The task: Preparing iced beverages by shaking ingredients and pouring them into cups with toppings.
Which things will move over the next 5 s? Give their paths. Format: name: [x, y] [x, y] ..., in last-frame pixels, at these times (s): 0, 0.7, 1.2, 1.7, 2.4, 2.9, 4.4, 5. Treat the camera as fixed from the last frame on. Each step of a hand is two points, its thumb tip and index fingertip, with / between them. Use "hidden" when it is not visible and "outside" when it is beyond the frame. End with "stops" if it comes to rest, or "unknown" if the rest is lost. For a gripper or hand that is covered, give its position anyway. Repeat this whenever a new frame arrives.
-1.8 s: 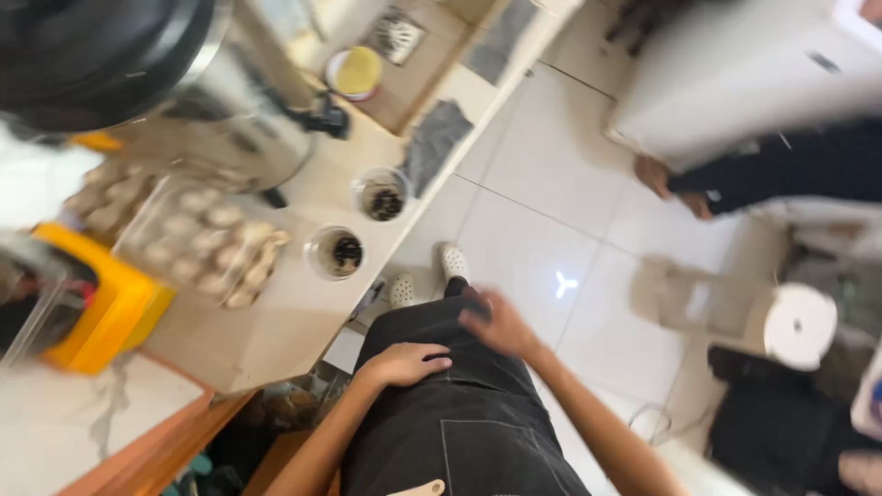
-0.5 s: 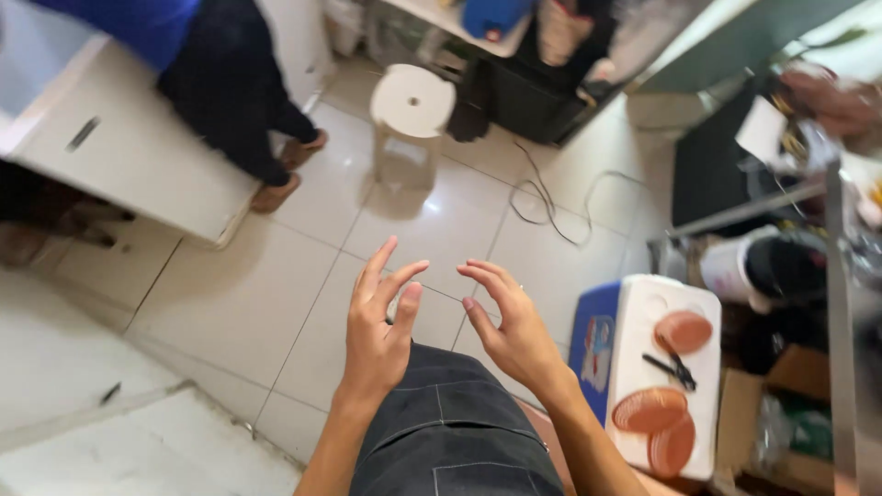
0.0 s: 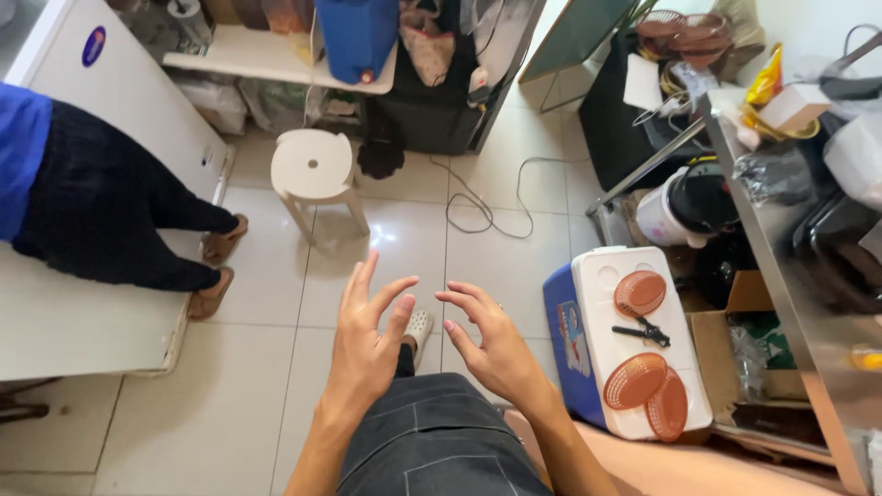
left hand: [409, 299]/[414, 281] [424, 268]/[422, 247] [422, 280]/[371, 225] [399, 288]/[323, 246] [387, 290]/[336, 257] [398, 289]/[360, 249] [400, 305]/[378, 257] [378, 288]/[352, 235]
right hand: [446, 324]/[438, 296] [438, 291]/[433, 259] [452, 277]/[505, 221] [450, 286]/[506, 230] [443, 281]/[497, 224] [437, 279]/[487, 221] [407, 310]/[422, 264] [399, 296]/[414, 245]

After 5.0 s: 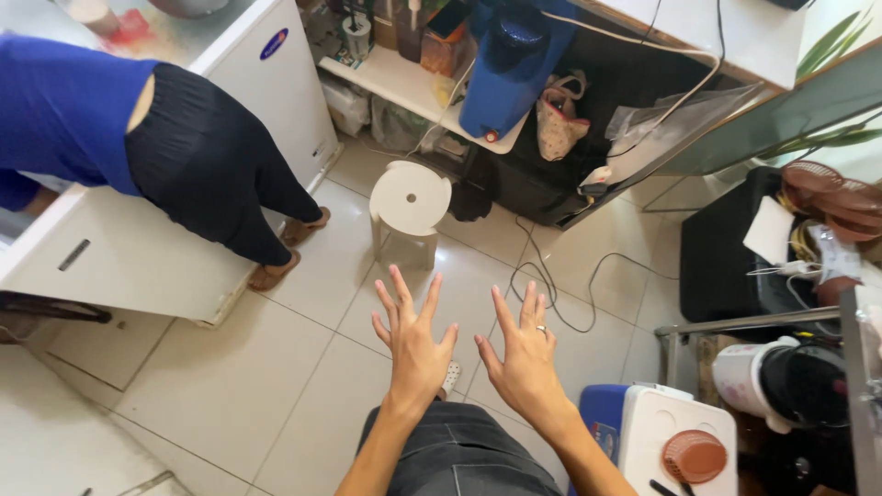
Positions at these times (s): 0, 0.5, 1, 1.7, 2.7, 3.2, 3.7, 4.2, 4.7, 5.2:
left hand: [458, 331]/[439, 275] [436, 334]/[419, 292] [446, 367]/[437, 325] [451, 370]/[444, 327] [497, 333]/[494, 298] [528, 344]/[538, 313] [546, 328]/[548, 291] [503, 311]/[503, 294] [387, 419]/[393, 410] outside
right hand: [479, 341]/[498, 290] [481, 349]/[500, 289] [489, 391]/[503, 338] [485, 402]/[497, 350] [512, 355]/[518, 306] [535, 363]/[541, 319] [552, 343]/[553, 298] [539, 348]/[529, 301] [448, 427]/[425, 385] outside

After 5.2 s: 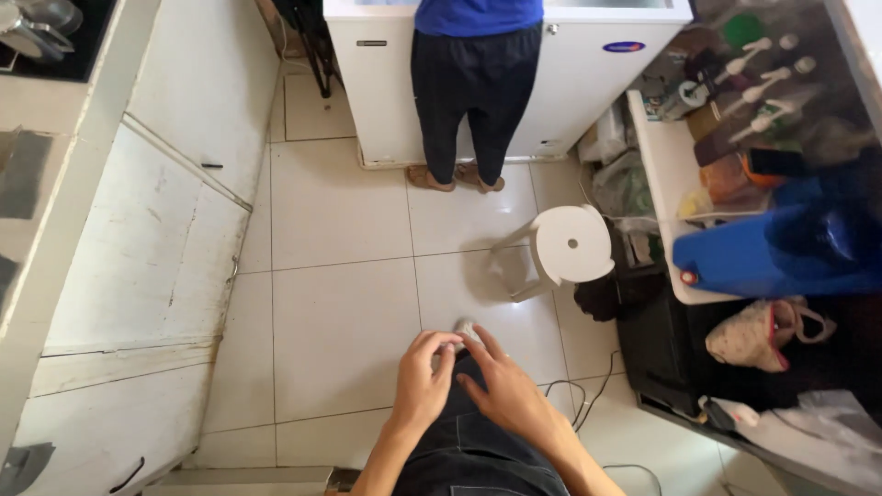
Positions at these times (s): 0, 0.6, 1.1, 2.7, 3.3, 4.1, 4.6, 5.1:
left hand: [453, 346]/[461, 340] [528, 89]/[536, 72] [598, 14]/outside outside outside outside outside outside
right hand: [465, 379]/[468, 333] [558, 99]/[576, 69] [627, 43]/[656, 9] unknown

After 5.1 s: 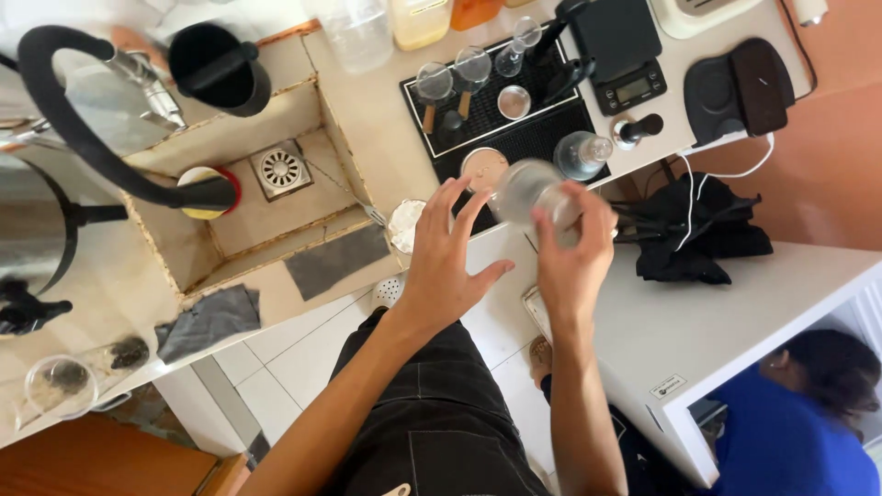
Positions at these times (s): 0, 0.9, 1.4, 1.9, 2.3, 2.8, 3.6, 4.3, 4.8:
clear graduated shaker cup: [408, 227] [406, 222] [404, 219] [406, 222] [400, 223] [407, 227] [418, 232] [428, 229] [433, 236]
clear domed shaker lid: [529, 194] [467, 224] [405, 209] [409, 215] [402, 212] [409, 217] [420, 226] [429, 220] [436, 226]
small clear shaker cap: [558, 207] [505, 236] [422, 159] [414, 168] [406, 183] [414, 192] [430, 208] [431, 219] [432, 226]
left hand: [511, 264]/[486, 188] [472, 248]/[464, 180] [431, 240]/[396, 179] [425, 234]/[403, 181] [432, 239]/[401, 180] [434, 248]/[409, 195] [445, 238]/[411, 184] [449, 238]/[419, 174] [446, 250]/[428, 204]
right hand: [532, 210]/[561, 182] [473, 245]/[504, 198] [415, 157]/[418, 136] [404, 163]/[399, 147] [397, 175]/[393, 159] [393, 182]/[395, 177] [413, 199]/[414, 173] [422, 236]/[424, 213] [401, 260]/[426, 221]

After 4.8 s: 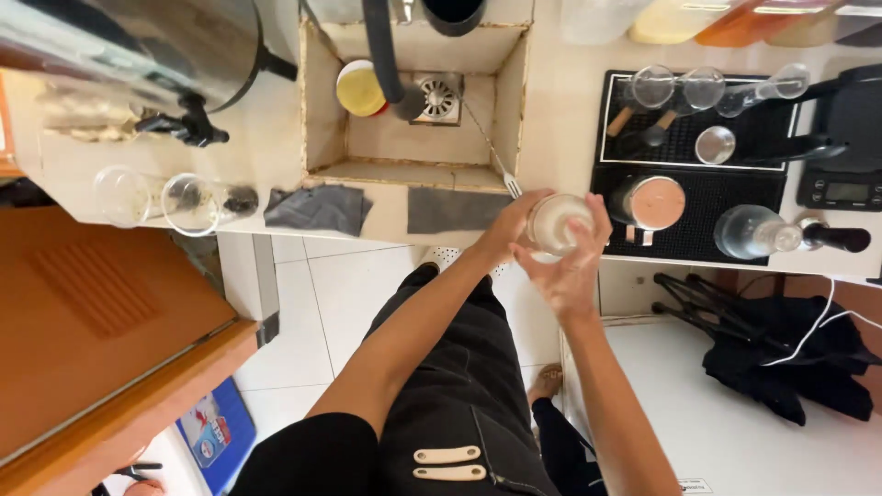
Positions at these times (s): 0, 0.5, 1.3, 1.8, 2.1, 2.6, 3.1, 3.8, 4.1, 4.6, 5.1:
clear graduated shaker cup: [554, 231] [588, 247] [679, 423] [530, 400] [523, 408] [669, 458] [541, 443] [598, 478] [578, 489] outside outside
clear domed shaker lid: [560, 223] [613, 246] [780, 447] [618, 382] [601, 391] [748, 479] [632, 439] outside outside outside outside
small clear shaker cap: [571, 225] [642, 254] [816, 458] [652, 380] [630, 389] [776, 495] [666, 441] outside outside outside outside
left hand: [550, 248]/[553, 196] [567, 278]/[585, 209] [606, 436]/[623, 326] [457, 272]/[484, 260] [435, 266]/[463, 256] [466, 277]/[482, 277] [456, 265]/[475, 277] [445, 274]/[469, 292] [480, 312]/[494, 332] [494, 368]/[499, 387] [433, 412]/[436, 429]
right hand: [521, 242]/[572, 219] [554, 272]/[657, 244] [768, 469]/[804, 424] [633, 421]/[655, 364] [610, 425]/[636, 379] outside/[707, 432] [636, 483]/[647, 401] outside/[647, 451] outside/[625, 472] outside outside

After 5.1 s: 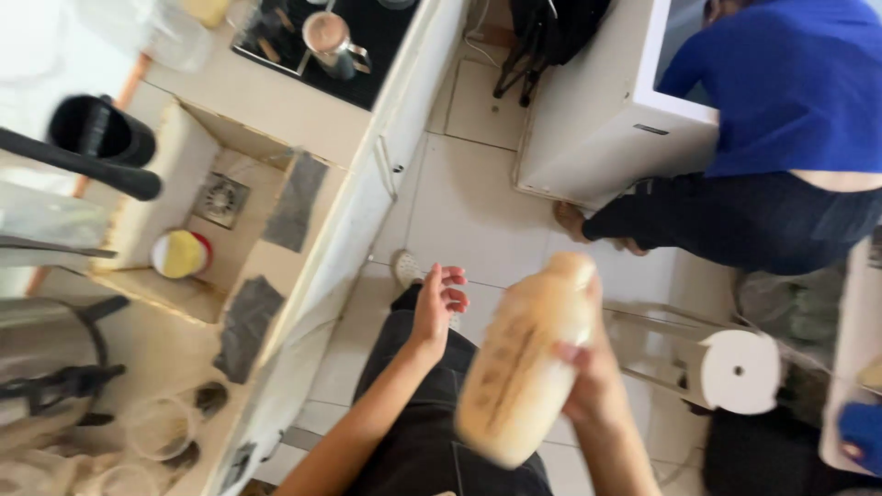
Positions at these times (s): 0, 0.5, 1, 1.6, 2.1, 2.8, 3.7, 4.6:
clear graduated shaker cup: [517, 382] [430, 448] [392, 408] [364, 479] [452, 414] outside outside outside
clear domed shaker lid: [558, 292] [466, 346] [434, 350] [405, 412] [504, 370] [542, 413] [488, 411] [446, 452]
small clear shaker cap: [572, 267] [478, 317] [444, 335] [416, 397] [519, 361] [568, 387] [502, 384] [460, 414]
left hand: [433, 272]/[457, 279] [363, 321]/[392, 320] [308, 358]/[338, 355] [284, 389]/[319, 384] [322, 377]/[354, 375] [384, 355]/[410, 355] [379, 347]/[406, 350] [371, 333]/[401, 337]
right hand: [570, 332]/[546, 268] [489, 387]/[485, 325] [429, 405]/[437, 346] [401, 467]/[399, 389] [491, 415]/[484, 354] [546, 482]/[566, 371] [530, 452]/[518, 389] outside/[480, 378]

